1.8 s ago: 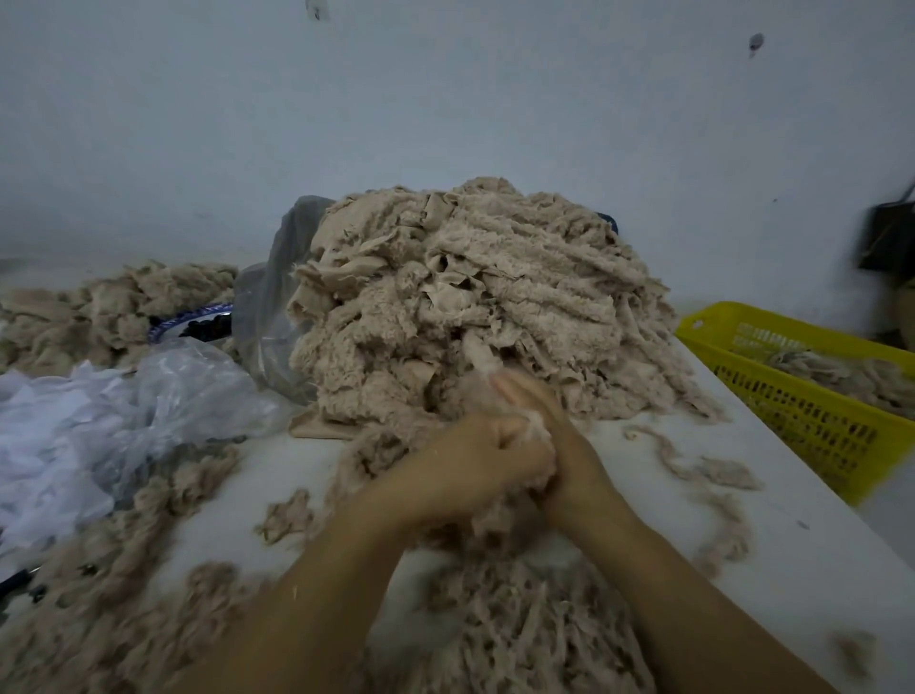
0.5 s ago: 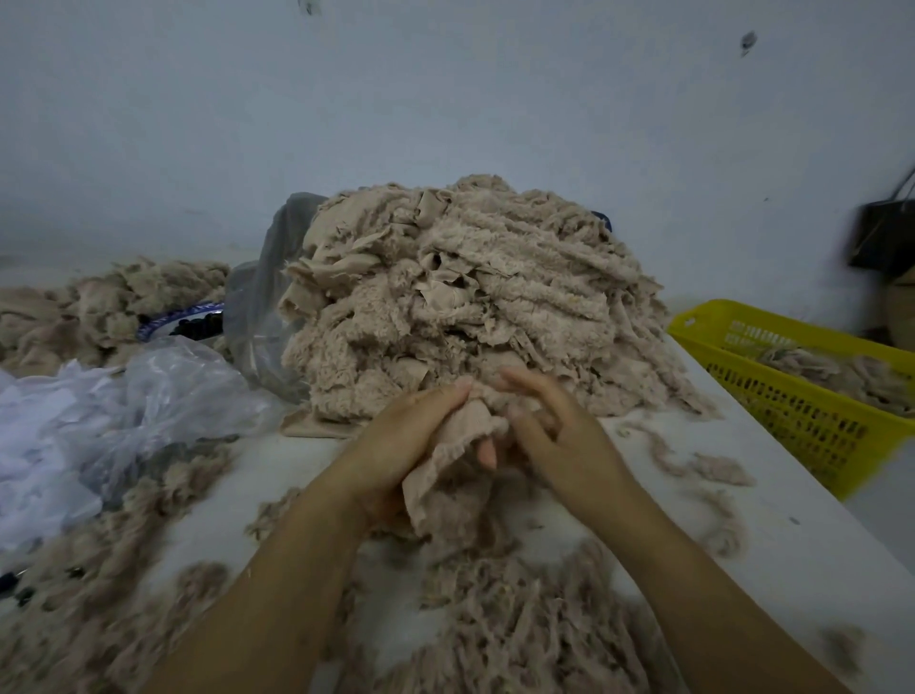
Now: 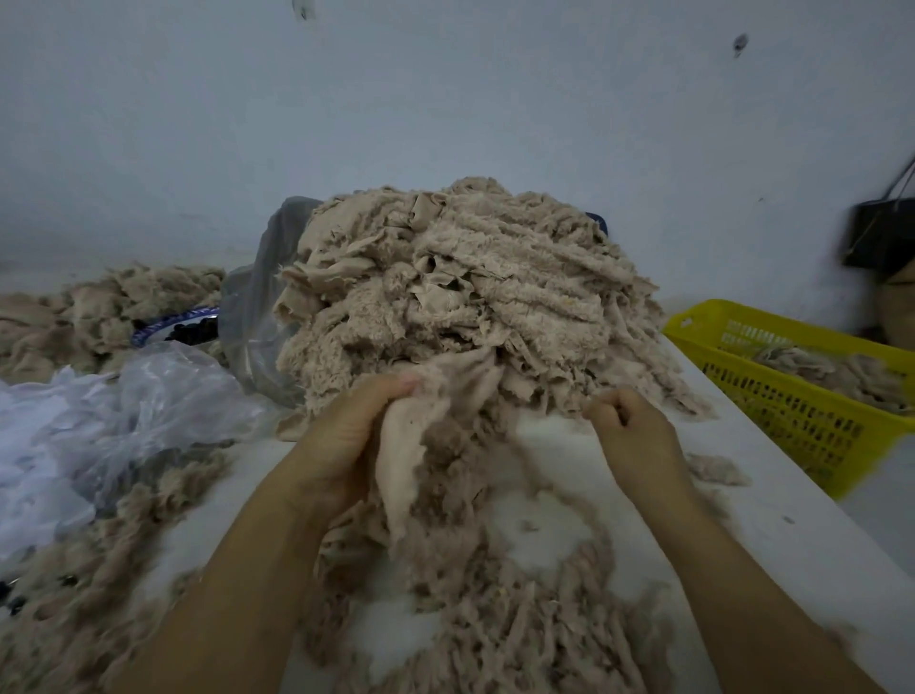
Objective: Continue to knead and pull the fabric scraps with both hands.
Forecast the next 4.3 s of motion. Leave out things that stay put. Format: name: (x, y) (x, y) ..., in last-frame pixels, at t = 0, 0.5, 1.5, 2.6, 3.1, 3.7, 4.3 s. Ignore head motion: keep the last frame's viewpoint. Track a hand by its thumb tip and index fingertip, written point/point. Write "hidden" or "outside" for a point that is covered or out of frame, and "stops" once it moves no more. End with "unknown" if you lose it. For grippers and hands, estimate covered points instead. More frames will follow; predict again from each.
beige plush fabric piece: (436, 458) (456, 470) (491, 457) (494, 440) (457, 425) (441, 420) (465, 412)
left hand: (440, 392)/(458, 396) (468, 419)/(462, 438) (523, 412)/(522, 439) (514, 413)/(502, 438) (439, 350)/(457, 398) (415, 368)/(449, 367) (397, 377)/(431, 366)
right hand: (592, 401)/(584, 416) (487, 435)/(464, 430) (494, 420)/(476, 401) (510, 378)/(508, 416) (524, 377)/(523, 415) (521, 404)/(529, 389) (537, 373)/(514, 395)

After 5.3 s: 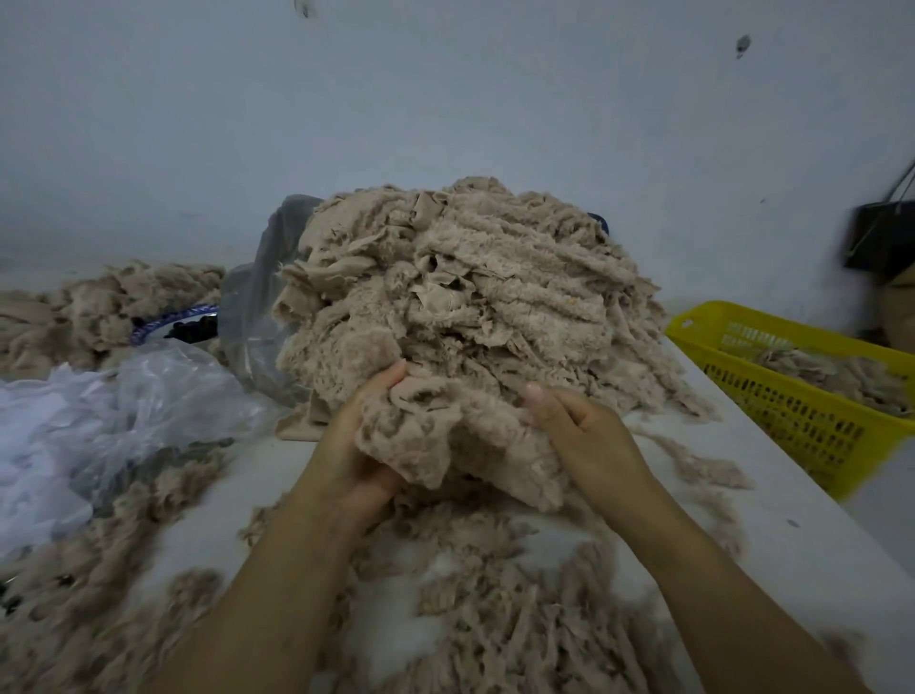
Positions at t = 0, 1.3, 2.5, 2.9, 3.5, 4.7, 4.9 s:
beige plush fabric piece: (455, 432) (430, 421) (437, 432) (467, 434) (514, 427) (387, 389) (420, 409)
left hand: (411, 363)/(438, 374) (422, 381)/(447, 389) (419, 366)/(444, 388) (445, 367)/(481, 374) (480, 387)/(488, 395) (329, 345)/(364, 335) (391, 334)/(415, 347)
right hand: (522, 391)/(541, 435) (492, 396)/(477, 362) (577, 400)/(596, 423) (466, 409)/(473, 426) (580, 364)/(560, 352) (579, 356)/(565, 415) (566, 363)/(560, 412)

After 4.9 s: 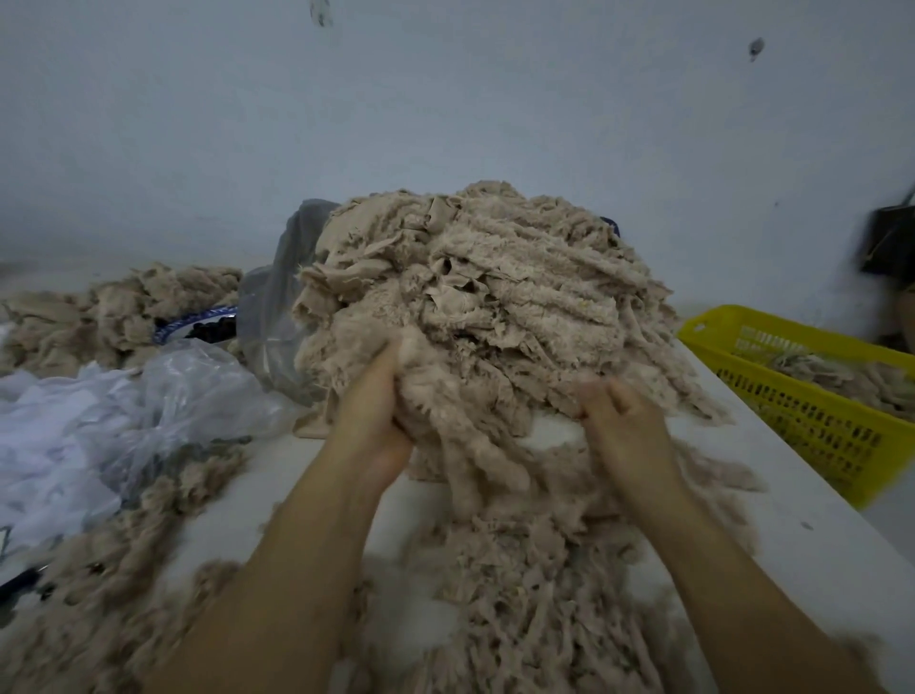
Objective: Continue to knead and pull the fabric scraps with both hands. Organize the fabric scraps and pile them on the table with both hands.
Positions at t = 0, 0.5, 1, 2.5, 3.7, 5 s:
beige plush fabric piece: (436, 408) (473, 384) (517, 419) (799, 388) hidden hidden
beige plush fabric piece: hidden hidden hidden (607, 491) (460, 396) (490, 406)
left hand: (408, 334)/(431, 347) (427, 329)/(449, 333) (528, 396)/(529, 383) (583, 433)/(561, 404) (420, 356)/(407, 357) (343, 336)/(396, 329)
right hand: (580, 364)/(573, 412) (519, 413)/(508, 406) (544, 380)/(525, 413) (779, 369)/(686, 378) (554, 386)/(554, 371) (655, 392)/(663, 382)

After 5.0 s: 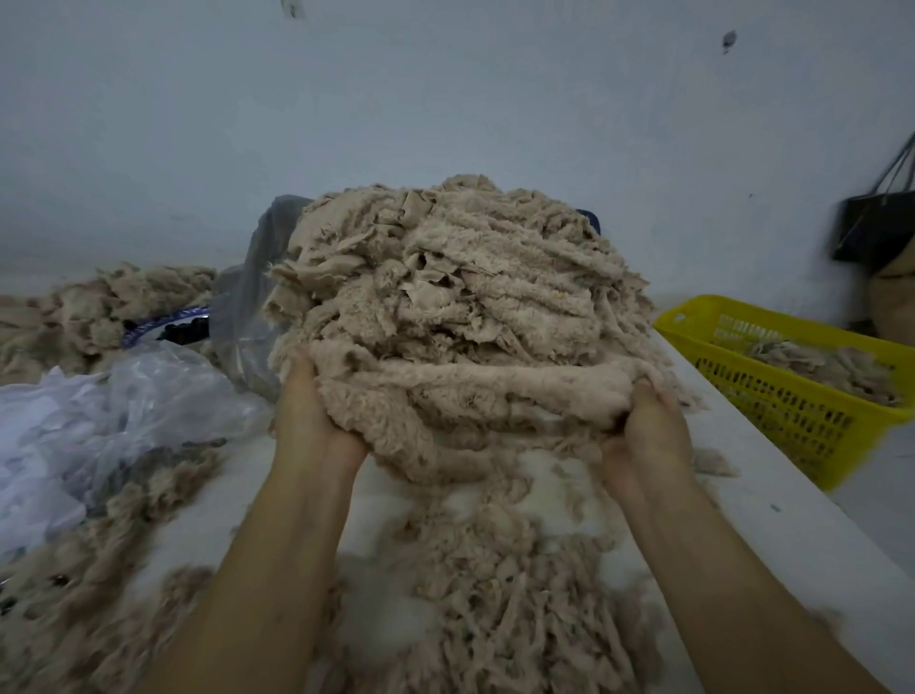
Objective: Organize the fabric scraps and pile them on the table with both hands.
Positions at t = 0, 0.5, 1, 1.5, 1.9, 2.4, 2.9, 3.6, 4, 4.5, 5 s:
beige plush fabric piece: (465, 401) (498, 419) (495, 376) (861, 470) hidden hidden hidden hidden hidden hidden hidden
beige plush fabric piece: hidden hidden hidden hidden (535, 463) (487, 439) (464, 396) (441, 399) (481, 421) (477, 373) (488, 402)
left hand: (314, 334)/(369, 326) (536, 394)/(547, 402) (474, 331)/(503, 335) (471, 443)/(462, 426) (542, 447)/(544, 469) (496, 385)/(515, 418) (452, 356)/(463, 391) (417, 326)/(427, 355) (483, 384)/(488, 398) (439, 313)/(486, 313) (476, 351)/(490, 390)
right hand: (629, 381)/(637, 372) (535, 372)/(512, 349) (474, 412)/(475, 377) (621, 365)/(605, 369) (506, 448)/(481, 429) (479, 435)/(483, 450) (557, 407)/(547, 410) (549, 395)/(553, 373) (533, 409)/(539, 431) (498, 394)/(485, 377) (534, 393)/(528, 383)

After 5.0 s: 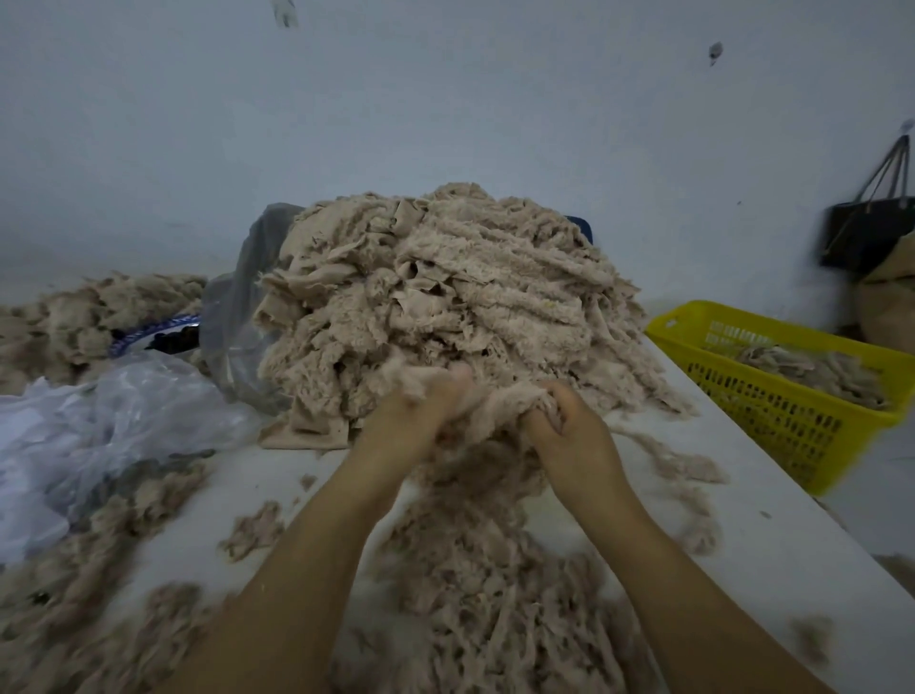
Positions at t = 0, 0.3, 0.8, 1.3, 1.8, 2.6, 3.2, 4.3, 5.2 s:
beige plush fabric piece: (479, 411) (477, 415) (417, 397) (487, 404) (520, 462) (549, 453) (472, 412) (458, 411) (805, 454)
left hand: (466, 360)/(480, 400) (465, 399)/(483, 408) (405, 367)/(436, 373) (499, 408)/(510, 409) (517, 472)/(527, 480) (570, 451)/(536, 477) (435, 363)/(453, 361) (403, 352)/(446, 340) (401, 400)/(388, 414)
right hand: (525, 402)/(519, 391) (522, 413)/(535, 428) (518, 399)/(501, 442) (474, 427)/(495, 477) (532, 438)/(531, 444) (546, 395)/(521, 420) (507, 393)/(535, 462) (524, 415)/(546, 431) (596, 388)/(574, 401)

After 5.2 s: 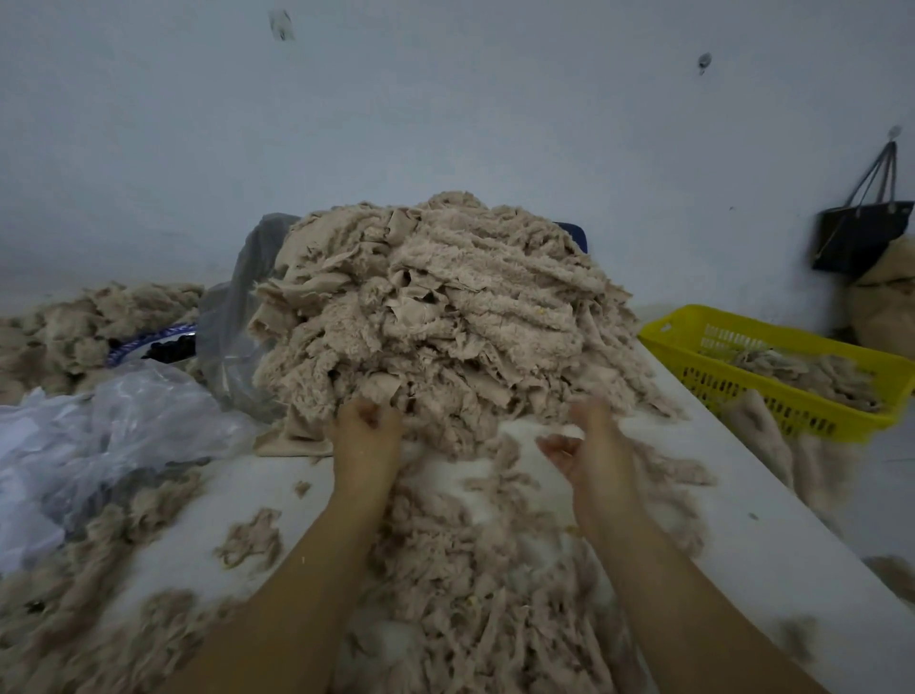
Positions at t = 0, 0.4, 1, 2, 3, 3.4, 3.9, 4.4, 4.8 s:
beige plush fabric piece: hidden (464, 440) (494, 432) (484, 421) (452, 412) (471, 423) (493, 447) (504, 453) (461, 442)
left hand: (395, 406)/(382, 420) (459, 422)/(465, 434) (497, 407)/(511, 439) (531, 438)/(506, 465) (452, 396)/(440, 416) (436, 413)/(429, 416) (497, 388)/(516, 418) (462, 398)/(491, 398) (406, 398)/(441, 390)
right hand: (586, 393)/(565, 405) (515, 404)/(485, 439) (523, 413)/(517, 427) (517, 385)/(505, 380) (505, 392)/(490, 383) (533, 390)/(527, 401) (514, 397)/(513, 425) (587, 379)/(572, 444) (504, 414)/(538, 466)

